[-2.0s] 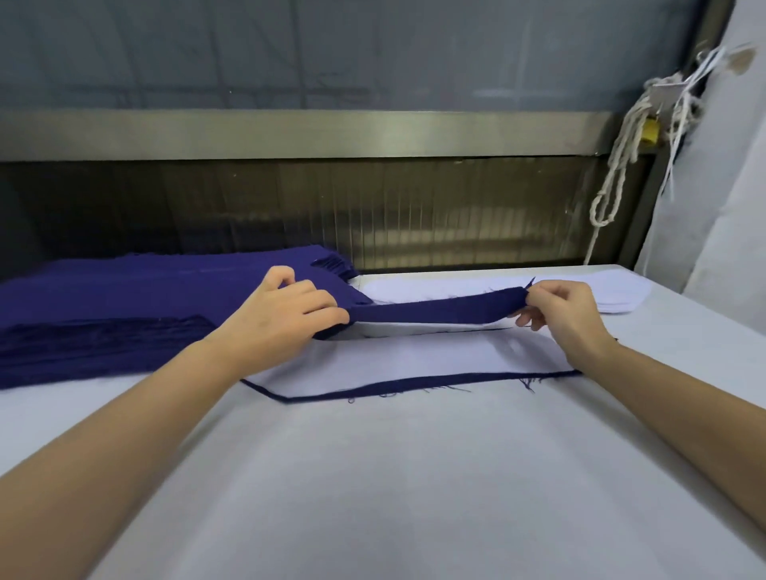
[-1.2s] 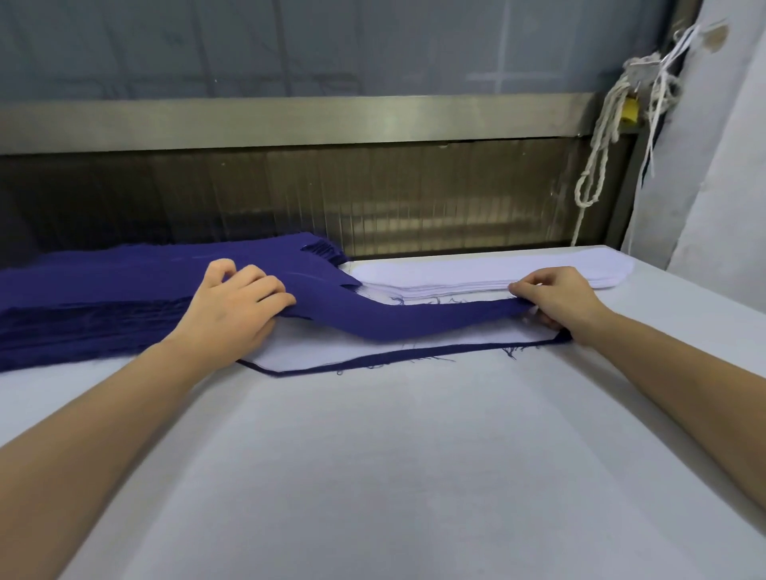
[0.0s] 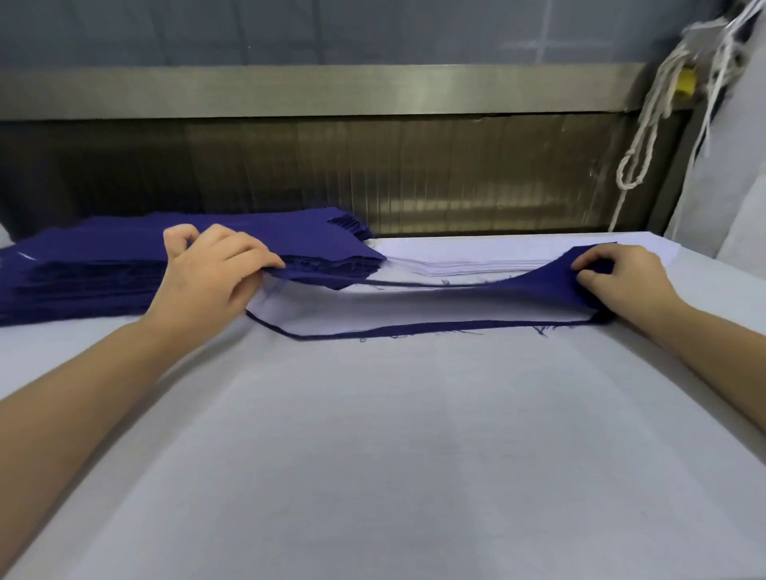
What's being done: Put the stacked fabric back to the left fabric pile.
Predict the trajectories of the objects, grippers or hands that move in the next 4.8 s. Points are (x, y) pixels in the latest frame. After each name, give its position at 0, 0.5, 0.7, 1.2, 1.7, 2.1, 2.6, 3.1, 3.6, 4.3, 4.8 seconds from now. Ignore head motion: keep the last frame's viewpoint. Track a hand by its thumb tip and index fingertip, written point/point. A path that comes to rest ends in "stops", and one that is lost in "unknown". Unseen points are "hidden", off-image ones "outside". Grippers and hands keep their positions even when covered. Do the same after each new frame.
dark blue fabric piece: (425, 285) (432, 309) (431, 309) (432, 308) (429, 307) (424, 307) (424, 308) (425, 308) (426, 308) (424, 304) (412, 273)
left hand: (254, 260)/(273, 263) (244, 316)/(283, 311) (251, 315)/(285, 311) (250, 309)/(291, 309) (243, 306)/(283, 304) (252, 296)/(284, 293) (272, 303)/(277, 256) (271, 301)/(267, 273) (275, 284)/(274, 267) (279, 289)/(283, 276) (255, 260)/(249, 246)
right hand: (587, 272)/(573, 270) (582, 283)/(574, 286) (588, 282)/(575, 281) (594, 283)/(578, 279) (587, 273)/(578, 269) (574, 279)/(573, 280) (573, 281)/(573, 279) (575, 285)/(573, 270) (587, 279)/(595, 259) (598, 261)/(590, 265) (593, 254)/(579, 258)

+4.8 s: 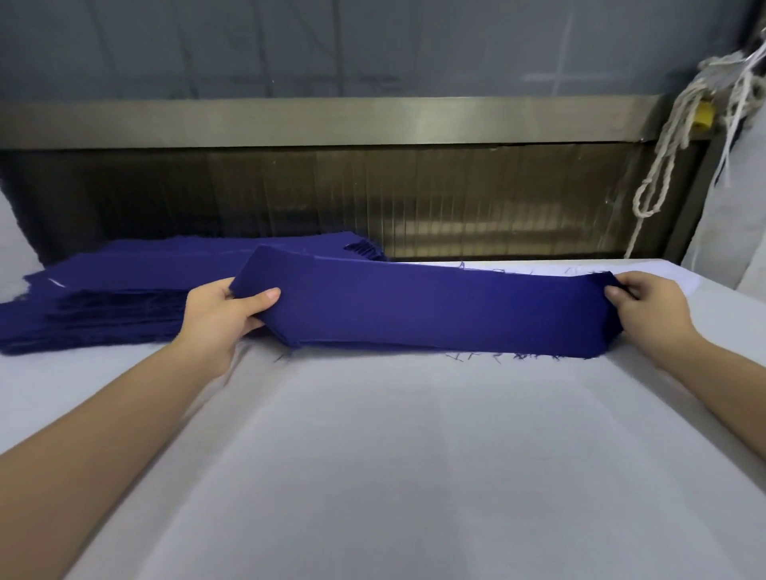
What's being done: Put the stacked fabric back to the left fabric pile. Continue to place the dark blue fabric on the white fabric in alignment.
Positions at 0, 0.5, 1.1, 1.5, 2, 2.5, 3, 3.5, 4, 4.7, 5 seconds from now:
dark blue fabric piece: (431, 307) (308, 267) (239, 266) (247, 273) (197, 276) stops
dark blue fabric piece: hidden hidden hidden hidden (272, 244) (272, 244) (266, 240) (272, 235) (264, 228) (334, 235) (382, 260)
left hand: (276, 291)/(271, 277) (148, 240)/(138, 232) (67, 266)/(57, 258) (99, 245)/(107, 222) (256, 240)/(264, 238) (253, 237)/(259, 233) (253, 231)/(258, 231) (274, 237)/(272, 248) (276, 241)/(283, 241) (268, 238)/(291, 234) (310, 268)/(339, 269)
right hand: (613, 288)/(598, 291) (461, 249)/(453, 251) (374, 253)/(368, 255) (361, 243)/(350, 227) (351, 243)/(334, 249) (337, 232)/(330, 240) (336, 208)/(330, 211) (337, 205)/(334, 210) (310, 200)/(299, 209) (444, 237)/(434, 236) (524, 266)/(499, 265)

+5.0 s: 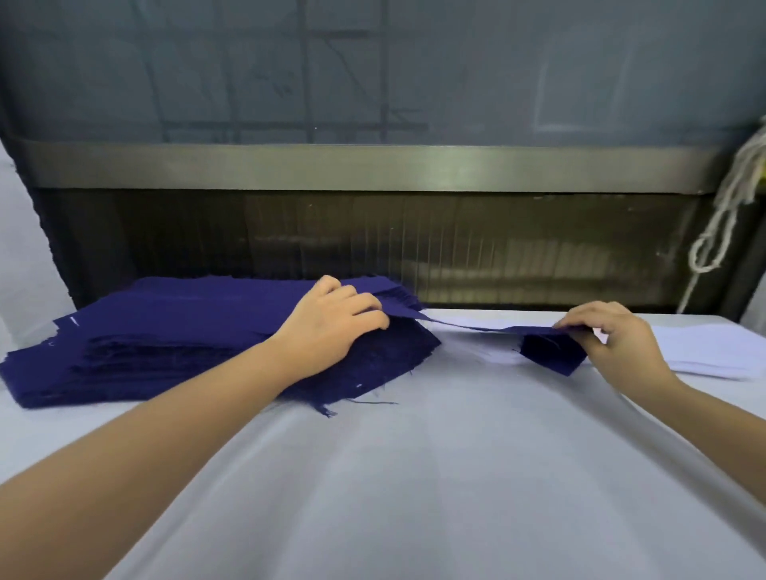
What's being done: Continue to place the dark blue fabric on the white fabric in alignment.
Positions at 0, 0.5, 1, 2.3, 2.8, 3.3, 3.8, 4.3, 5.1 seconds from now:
dark blue fabric piece: (425, 318) (496, 369) (514, 397) (531, 408) (540, 403) (533, 416) stops
white fabric piece: (664, 343) (664, 343) (664, 343) (664, 343) (664, 343) (664, 343) (665, 352) (678, 352) (617, 364)
left hand: (347, 322)/(378, 326) (437, 390)/(458, 375) (442, 407)/(449, 402) (448, 416)/(473, 396) (492, 406)/(509, 385) (482, 406)/(503, 387) (472, 367)/(482, 353) (481, 291)/(477, 279) (424, 339)/(436, 324)
right hand: (578, 329)/(551, 327) (672, 353)/(640, 352) (674, 357)/(662, 373) (639, 375)/(652, 381) (526, 341)/(518, 324) (483, 354)/(481, 333) (499, 334)/(497, 340) (490, 318)/(492, 327) (576, 342)/(545, 329)

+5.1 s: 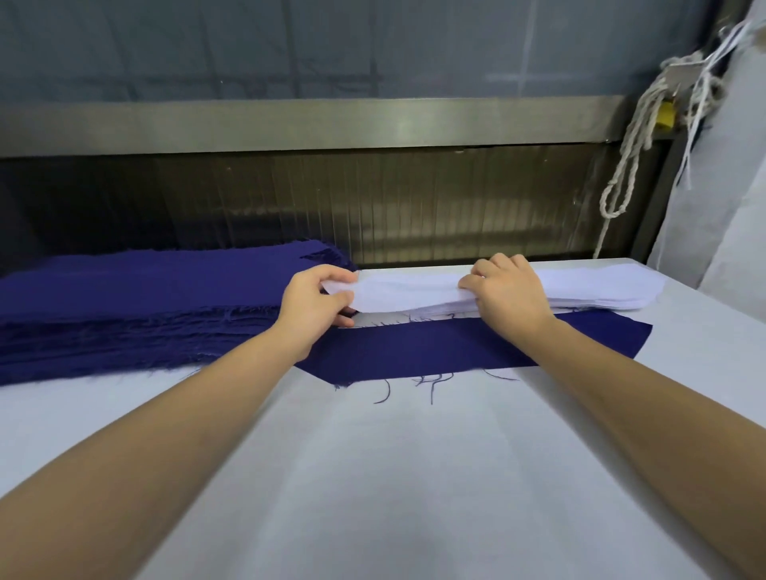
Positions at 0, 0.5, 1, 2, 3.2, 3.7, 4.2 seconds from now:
white fabric piece: (455, 288) (454, 335) (450, 343) (446, 340) (456, 344) stops
left hand: (346, 295)/(356, 280) (333, 341)/(352, 324) (328, 341)/(340, 332) (316, 338)/(333, 330) (317, 342)/(339, 336) (320, 349)/(340, 338) (317, 347)/(332, 341)
right hand: (490, 288)/(464, 279) (537, 336)/(508, 323) (559, 322)/(534, 314) (568, 315)/(554, 318) (603, 331)/(580, 323) (595, 323)/(583, 330) (594, 329)/(583, 332)

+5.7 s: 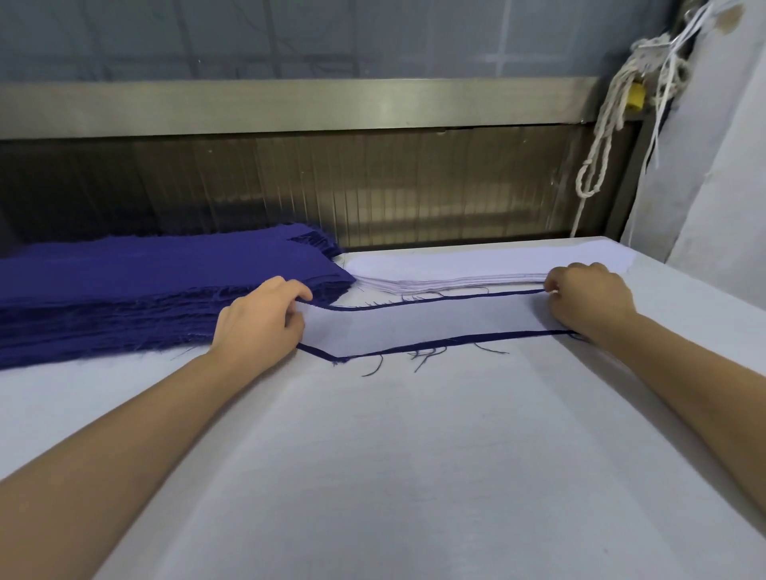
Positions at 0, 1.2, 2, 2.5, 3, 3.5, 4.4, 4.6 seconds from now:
white fabric piece: (479, 263) (493, 261) (495, 259) (437, 258) (422, 267) (432, 301) (438, 306) (438, 317)
left hand: (292, 306)/(307, 292) (363, 251)/(371, 237) (373, 221)/(379, 227) (326, 248)/(325, 221) (325, 283)/(326, 254) (299, 290)/(310, 281) (300, 309)/(310, 294) (305, 325)/(317, 305)
right hand: (560, 286)/(550, 281) (422, 254)/(420, 261) (442, 234)/(433, 225) (454, 242)/(448, 231) (493, 249)/(494, 233) (548, 279)/(544, 252) (587, 284)/(567, 267) (589, 298)/(568, 284)

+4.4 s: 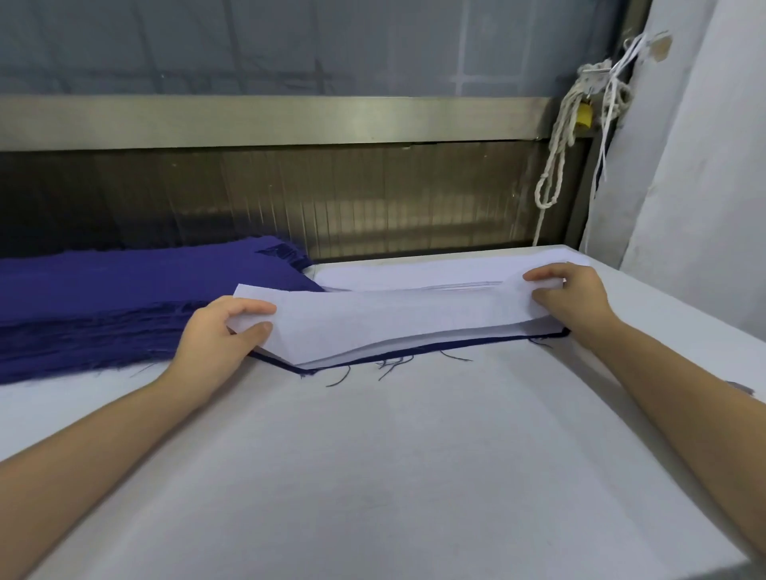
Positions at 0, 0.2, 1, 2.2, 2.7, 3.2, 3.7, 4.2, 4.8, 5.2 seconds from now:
white fabric piece: (405, 315) (405, 326) (407, 327) (407, 328) (390, 337) stops
dark blue fabric piece: (144, 257) (144, 257) (144, 257) (144, 257) (144, 257) (144, 257) (144, 257) (124, 253) stops
left hand: (266, 322)/(275, 306) (271, 337)/(283, 317) (273, 335)/(287, 316) (273, 345)/(287, 325) (274, 341)/(288, 329) (244, 253)/(249, 246) (221, 249)/(224, 242) (222, 252)/(227, 247) (223, 252)/(231, 249) (226, 250)/(234, 246)
right hand: (544, 290)/(525, 275) (546, 303)/(527, 291) (561, 304)/(537, 291) (559, 307)/(541, 283) (515, 297)/(499, 289) (331, 253)/(313, 246) (262, 244)/(254, 244) (253, 237)/(249, 235) (253, 229)/(244, 229) (240, 222)/(236, 227)

